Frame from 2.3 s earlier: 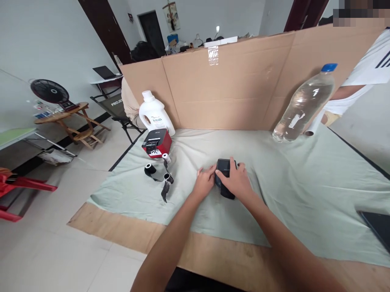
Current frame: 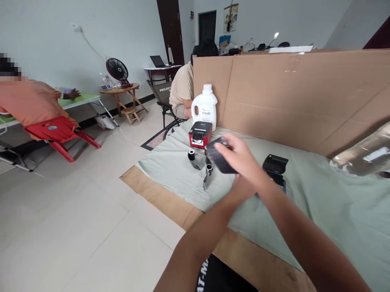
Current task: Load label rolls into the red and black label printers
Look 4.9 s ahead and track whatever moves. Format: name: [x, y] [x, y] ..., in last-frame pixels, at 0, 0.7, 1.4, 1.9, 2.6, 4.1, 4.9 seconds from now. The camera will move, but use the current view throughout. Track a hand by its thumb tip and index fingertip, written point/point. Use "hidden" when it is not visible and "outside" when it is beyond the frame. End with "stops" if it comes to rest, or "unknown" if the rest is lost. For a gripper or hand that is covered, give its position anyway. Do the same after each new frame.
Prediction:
black label printer: [275, 173] [275, 176] [274, 178] [274, 184] [274, 184] [270, 186] [267, 184]
black label roll with white core: [216, 152] [172, 166] stops
black label roll with white core: [207, 151] [207, 151] [207, 152] [270, 166] [272, 174] hidden hidden
right hand: [216, 143]/[217, 142] [205, 165]/[210, 163] [202, 149]/[206, 148] [277, 162]/[269, 157] [279, 175]/[268, 169] [271, 180]/[268, 172] [268, 173]/[270, 173]

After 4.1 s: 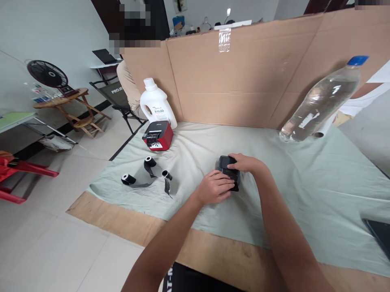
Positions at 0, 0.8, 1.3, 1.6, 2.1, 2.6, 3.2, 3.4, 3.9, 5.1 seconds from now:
black label printer: [229, 172] [226, 171] [223, 170] [224, 168] [223, 169] [248, 163] [311, 171] [318, 172] stops
red and black label printer: [158, 135] [158, 135] [158, 135] [158, 135] [158, 135] [158, 135] [158, 135] [158, 135] [158, 135] [238, 178]
left hand: [231, 190]/[236, 187] [228, 188]/[226, 189] [211, 168]/[212, 176] [217, 160]/[216, 157] [220, 162]/[219, 158] [224, 179]/[225, 170] [240, 201]/[234, 182] [240, 208]/[237, 189] [197, 206]/[204, 200] [218, 185]/[219, 174]
right hand: [228, 167]/[227, 159] [224, 162]/[228, 160] [223, 163]/[226, 157] [233, 156]/[236, 153] [226, 162]/[230, 159] [241, 167]/[250, 149] [299, 166]/[314, 152] [255, 167]/[261, 149] [175, 152]/[177, 144] [232, 202]/[246, 175]

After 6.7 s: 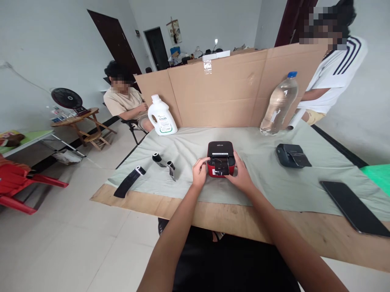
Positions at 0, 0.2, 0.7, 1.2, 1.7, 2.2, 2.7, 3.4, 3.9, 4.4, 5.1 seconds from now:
black label roll with white core: [140, 171] [140, 171] [140, 171] [140, 171] [140, 171] [140, 171] [146, 170] [225, 158] [222, 154] [222, 156] hidden
black label roll with white core: hidden [220, 159] [220, 156] [220, 145] [175, 139] [174, 146] stops
left hand: [203, 163]/[210, 159] [203, 163]/[209, 158] [203, 163]/[210, 157] [205, 168]/[209, 157] [210, 192]/[211, 177] [212, 200]/[212, 192] [206, 202]/[208, 198] [214, 179]/[222, 170] [216, 167]/[222, 162] [217, 170]/[222, 164] [225, 176]/[226, 171]
right hand: [224, 172]/[233, 150] [230, 176]/[234, 156] [219, 155]/[219, 155] [220, 144]/[218, 144] [174, 138]/[171, 135] [152, 153]/[152, 154] [145, 170]/[143, 167] [225, 158]/[223, 153] [223, 152]/[219, 150] [230, 134]/[232, 130] [231, 154]/[234, 148]

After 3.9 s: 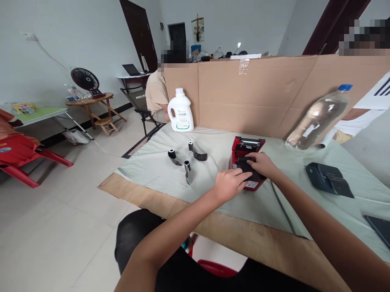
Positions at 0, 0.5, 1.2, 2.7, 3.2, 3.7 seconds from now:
left hand: [245, 179]/[251, 174] [245, 182]/[251, 176] [257, 192]/[255, 185] [235, 161]/[230, 153] [238, 163]/[239, 157] [247, 172]/[246, 163]
right hand: [248, 161]/[243, 158] [262, 144]/[264, 139] [261, 166]/[263, 160] [263, 163]/[259, 162] unknown

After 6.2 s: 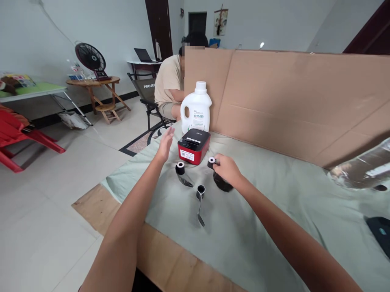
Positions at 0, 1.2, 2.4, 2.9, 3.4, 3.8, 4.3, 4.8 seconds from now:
black label printer: [379, 235] hidden [284, 216] [286, 217] [289, 219] [294, 213] [298, 215] [302, 217]
black label roll with white core: [213, 163] [227, 189] stops
left hand: [174, 133]/[173, 127] [247, 262]/[261, 249] [286, 232]/[291, 218] [284, 229]/[287, 215] [282, 225]/[283, 210] [296, 225]/[282, 201] stops

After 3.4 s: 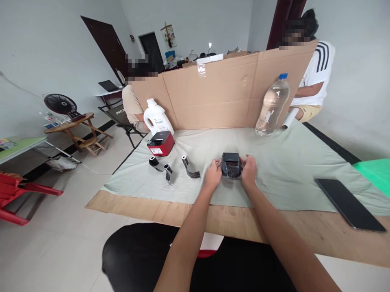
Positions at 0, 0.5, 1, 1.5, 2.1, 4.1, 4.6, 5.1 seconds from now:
black label printer: [231, 165] [230, 161] [228, 161] [227, 161] [225, 160] [229, 160] stops
black label roll with white core: hidden hidden [232, 158] [232, 156] [147, 169] [148, 177] stops
black label roll with white core: [185, 161] [185, 161] [185, 161] [185, 161] hidden [190, 159] [228, 155] [231, 157]
left hand: [218, 167]/[219, 160] [222, 164]/[217, 155] [223, 164]/[217, 155] [222, 164]/[217, 155] [218, 164]/[216, 161] [221, 166]/[220, 163] [223, 167]/[226, 154] [224, 171]/[231, 167]
right hand: [249, 157]/[244, 154] [241, 155]/[236, 149] [233, 156]/[233, 156] [228, 158]/[231, 156] [144, 164]/[146, 163] [189, 158]/[190, 156] [232, 157]/[233, 153] [234, 156]/[232, 154]

